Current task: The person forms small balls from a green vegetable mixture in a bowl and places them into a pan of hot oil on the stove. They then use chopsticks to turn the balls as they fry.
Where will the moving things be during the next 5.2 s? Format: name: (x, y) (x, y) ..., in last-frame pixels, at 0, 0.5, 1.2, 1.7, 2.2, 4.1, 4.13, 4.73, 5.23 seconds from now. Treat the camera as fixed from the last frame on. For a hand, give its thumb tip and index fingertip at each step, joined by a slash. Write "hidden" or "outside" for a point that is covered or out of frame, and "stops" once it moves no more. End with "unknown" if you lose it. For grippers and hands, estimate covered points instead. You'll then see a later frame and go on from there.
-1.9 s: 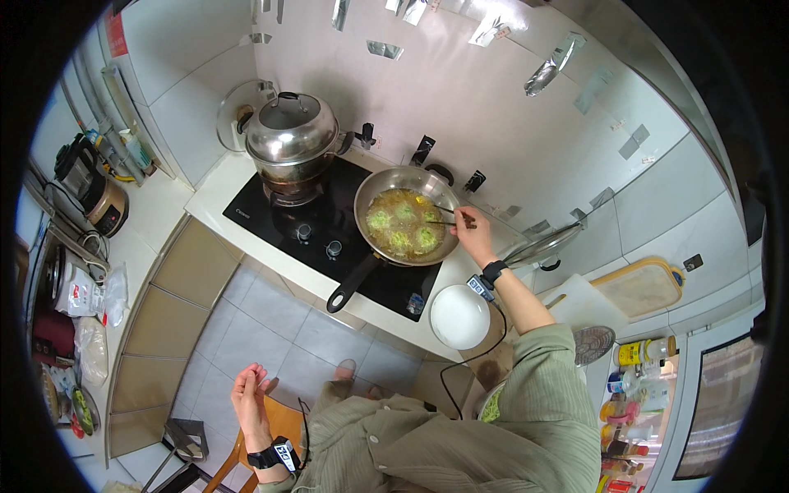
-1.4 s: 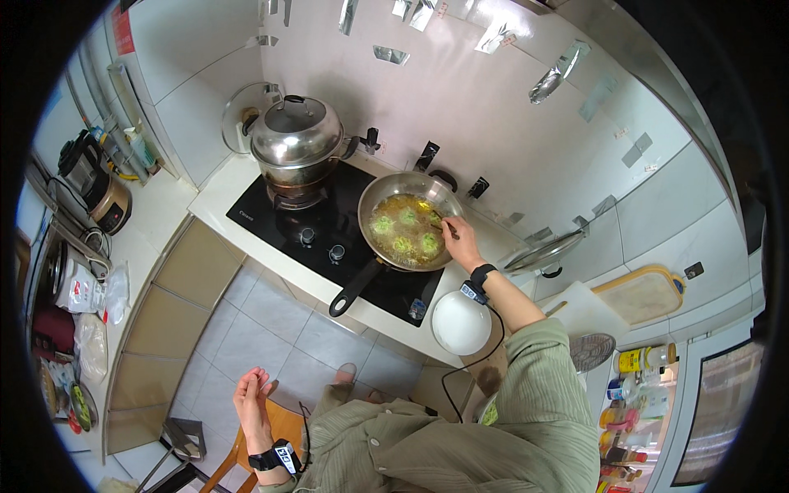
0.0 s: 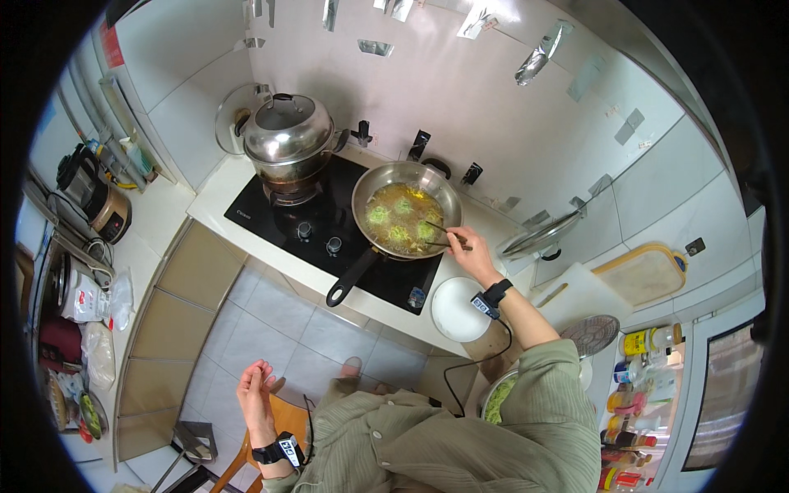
pair of dark wooden chopsticks: (448, 238) (437, 238) (425, 219) (421, 216) (412, 215) (400, 238) (399, 238) (393, 233) (388, 231)
right hand: (451, 235)/(449, 232) (441, 245)/(439, 239) (433, 212)/(432, 214) (425, 218)/(424, 214) (414, 220)/(413, 216) (405, 240)/(405, 237) (403, 241)/(402, 238) (396, 241)/(397, 237) (394, 241)/(393, 238)

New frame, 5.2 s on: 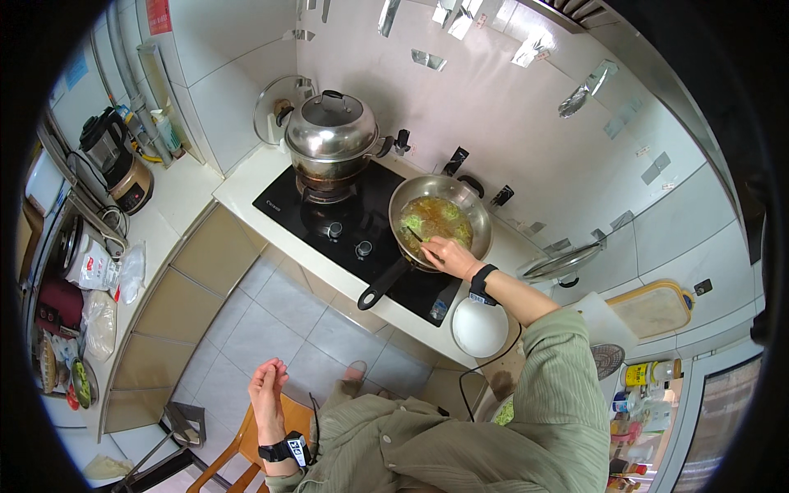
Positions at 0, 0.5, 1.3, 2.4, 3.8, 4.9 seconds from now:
pair of dark wooden chopsticks: (422, 242) (421, 236) (467, 216) (463, 249) (494, 234) (492, 303)
green vegetable ball: (412, 224) (414, 223) (427, 216) stops
left hand: (270, 366)/(276, 361) (268, 369)/(273, 364) (270, 368)/(275, 363) (275, 363)/(280, 357) (277, 355)/(282, 351) (327, 322)/(332, 322)
right hand: (426, 252)/(425, 249) (427, 246)/(426, 242) (477, 208)/(474, 214) (476, 235)/(471, 249) (508, 230)/(503, 238) (512, 316)/(503, 310)

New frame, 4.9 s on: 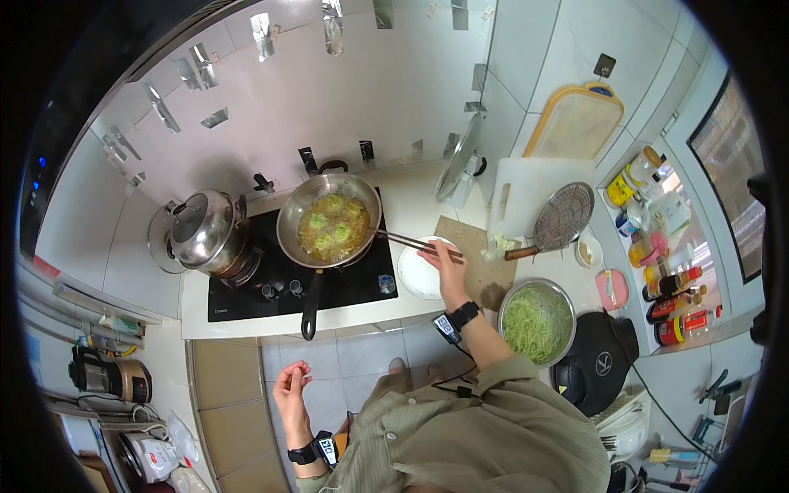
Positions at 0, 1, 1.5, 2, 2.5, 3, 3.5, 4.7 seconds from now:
pair of dark wooden chopsticks: (418, 245) (443, 266) stops
left hand: (297, 368)/(302, 365) (337, 341)/(343, 340) (351, 336)/(350, 320) (357, 353)/(353, 356) (294, 343)/(332, 320) (409, 316)/(440, 316) (426, 344)/(442, 343) (377, 362)/(385, 360)
right hand: (440, 243)/(431, 244) (425, 312)/(436, 286) (419, 278)/(376, 300) (343, 337)/(330, 385) (355, 306)/(316, 353) (470, 329)/(427, 323) (490, 363)/(468, 353) (444, 358)/(435, 359)

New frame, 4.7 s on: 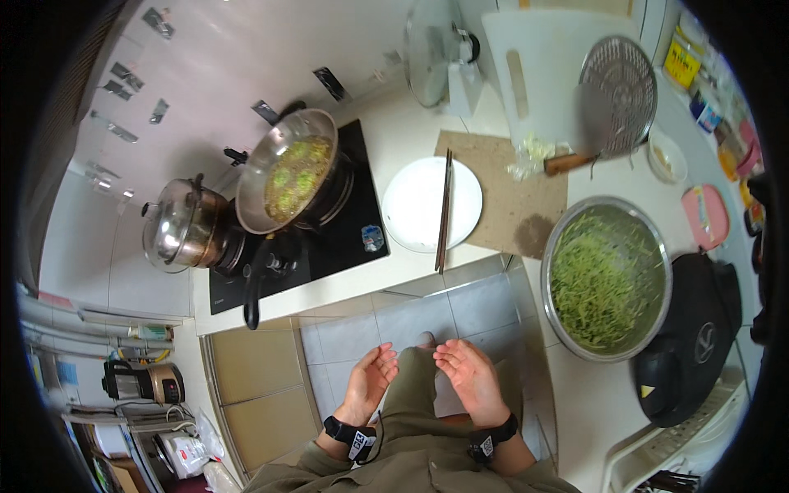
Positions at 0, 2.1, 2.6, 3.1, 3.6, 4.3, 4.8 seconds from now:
steel bowl of green vegetable mixture: (607, 279) (607, 279) (607, 279) (607, 279) (625, 264) (624, 241) (610, 230)
right hand: (465, 344)/(451, 346) (521, 374)/(495, 390) (541, 374)/(514, 387) (576, 333)/(562, 331) (586, 308)/(588, 316) (566, 278)/(569, 293) (554, 269)/(554, 281)

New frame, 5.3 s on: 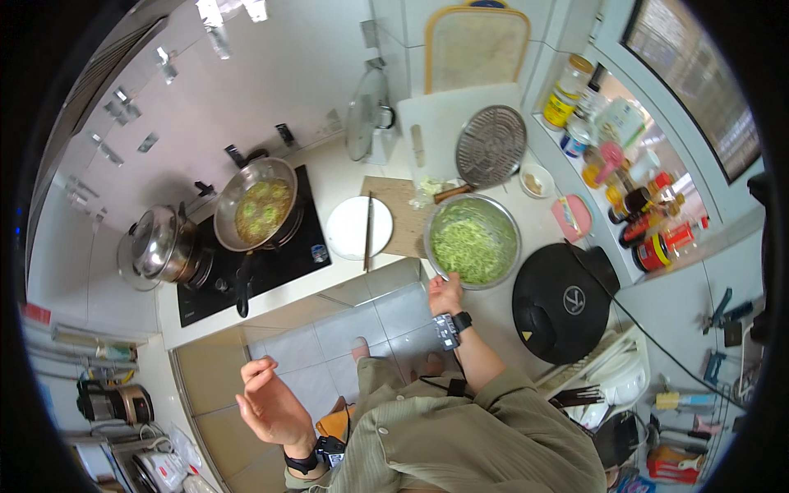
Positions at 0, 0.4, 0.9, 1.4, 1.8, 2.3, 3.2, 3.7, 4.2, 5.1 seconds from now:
pair of dark wooden chopsticks: (369, 230) (369, 230) (369, 230) (367, 225) (312, 183) (235, 220) (242, 215) (276, 180) (272, 182) (264, 180)
steel bowl of green vegetable mixture: (472, 240) (461, 228) stops
green vegetable ball: hidden (249, 210) (249, 210) (249, 210) (249, 210) (247, 211) (253, 205) (265, 199) (265, 200) (245, 214)
left hand: (239, 400)/(270, 376) (273, 368)/(310, 349) (250, 388)/(283, 371) (218, 431)/(237, 410) (207, 423)/(221, 404) (195, 431)/(204, 411) (185, 421)/(192, 403) (191, 419)/(200, 400) (200, 428)/(208, 409) (197, 422)/(204, 406)
right hand: (449, 270)/(449, 278) (430, 273)/(423, 279) (384, 247)/(379, 234) (375, 232)/(371, 231) (327, 171)/(323, 174) (241, 215)/(242, 212) (251, 215)/(250, 211) (279, 167)/(287, 171) (273, 169)/(280, 173) (267, 162)/(271, 169)

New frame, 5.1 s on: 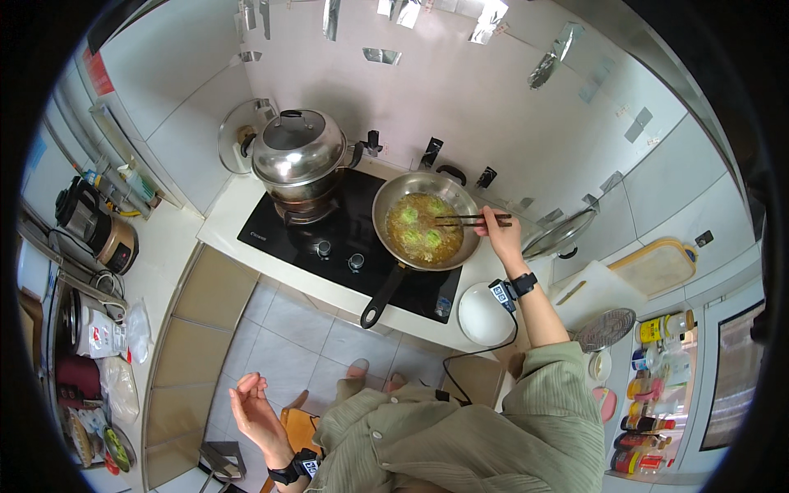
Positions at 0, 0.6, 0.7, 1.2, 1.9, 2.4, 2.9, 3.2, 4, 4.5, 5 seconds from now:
pair of dark wooden chopsticks: (472, 221) (456, 251) (453, 251) (471, 238) (468, 235) (467, 213) (454, 210) (463, 213) (476, 215) (470, 222) (479, 228)
left hand: (230, 392)/(251, 380) (242, 379)/(266, 369) (240, 380)/(265, 369) (240, 380)/(263, 369) (248, 371)/(271, 362) (242, 378)/(263, 369) (238, 386)/(260, 375) (241, 380)/(264, 370) (249, 374)/(272, 366) stops
right hand: (486, 209)/(479, 213) (461, 254)/(458, 249) (455, 256)/(452, 249) (487, 232)/(478, 234) (484, 228)/(476, 230) (471, 206)/(469, 205) (452, 211)/(451, 208) (475, 203)/(470, 208) (489, 205)/(483, 209) (476, 212)/(471, 217) (485, 218)/(484, 222)

